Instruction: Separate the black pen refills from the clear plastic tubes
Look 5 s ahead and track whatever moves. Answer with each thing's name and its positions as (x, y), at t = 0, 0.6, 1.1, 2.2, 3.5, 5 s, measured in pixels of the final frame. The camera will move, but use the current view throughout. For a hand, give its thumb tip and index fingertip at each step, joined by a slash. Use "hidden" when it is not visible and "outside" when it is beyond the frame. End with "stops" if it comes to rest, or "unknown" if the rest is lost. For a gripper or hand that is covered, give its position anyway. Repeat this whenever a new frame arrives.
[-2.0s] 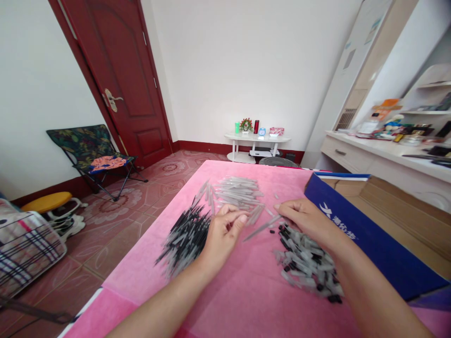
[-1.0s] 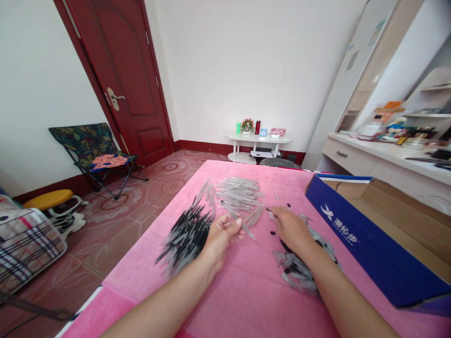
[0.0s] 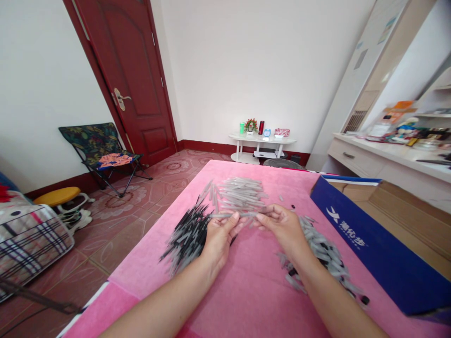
translucent grey pen: (236, 216) (234, 222) (239, 222) (400, 215) hidden hidden
clear plastic pen tube: hidden hidden hidden hidden (238, 218) (213, 200)
left hand: (238, 216)/(236, 215) (241, 222)/(236, 221) (245, 221)/(242, 221) (260, 239)/(259, 243) (234, 215)/(236, 216) (220, 202)/(221, 200)
right hand: (258, 213)/(261, 213) (255, 220)/(257, 220) (254, 232)/(256, 232) (377, 220)/(387, 223) (271, 236)/(259, 233) (235, 252)/(231, 259)

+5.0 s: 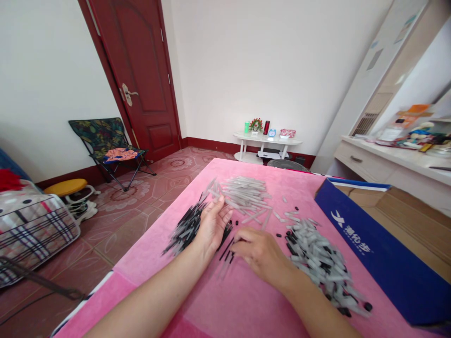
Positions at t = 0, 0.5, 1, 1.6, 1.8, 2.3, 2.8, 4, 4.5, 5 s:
clear plastic pen tube: (216, 198) (228, 204) (234, 208) (238, 218) (239, 215) (239, 214) (238, 212) (239, 213) (240, 214) (242, 216)
black pen refill: (233, 253) (292, 214) (276, 217) (269, 210) (249, 213) hidden hidden hidden hidden hidden
small black end plug: (279, 235) (279, 235) (279, 235) (279, 235) (279, 235) (278, 233) (267, 210) (265, 214) stops
left hand: (223, 200)/(224, 198) (230, 204)/(230, 203) (234, 208)/(234, 206) (241, 216)/(242, 216) (236, 212)/(236, 211) (237, 213)/(238, 213) (237, 212)/(235, 214) (238, 213)/(237, 212) (240, 215)/(239, 213) (243, 218)/(240, 214)
right hand: (236, 250)/(233, 257) (278, 218)/(280, 210) (273, 224)/(273, 215) (278, 208)/(275, 201) (287, 206)/(283, 205) (282, 232)/(273, 230) (269, 214)/(268, 208) (267, 217)/(264, 212) (265, 216)/(265, 219) (267, 213)/(266, 229)

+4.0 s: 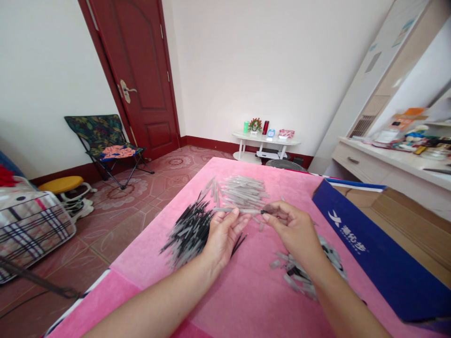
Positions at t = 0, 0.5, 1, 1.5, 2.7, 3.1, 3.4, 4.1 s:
clear plastic pen tube: (238, 211) (239, 212) (240, 214) (241, 214) (240, 216) (239, 221) (254, 242) (251, 236)
small black end plug: (264, 212) (263, 213) (263, 215) (263, 217) hidden (240, 243) (248, 266) hidden
left hand: (237, 211)/(236, 210) (239, 213)/(238, 211) (242, 216)/(239, 213) (240, 215)/(238, 213) (239, 215)/(238, 216) (240, 214)/(247, 217) (258, 232)/(265, 240) (260, 234)/(263, 240)
right hand: (265, 216)/(263, 210) (264, 214)/(264, 218) (266, 212)/(265, 227) (265, 213)/(264, 226) (261, 215)/(261, 232) (269, 233)/(257, 229) (274, 224)/(270, 224) (285, 243)/(278, 242)

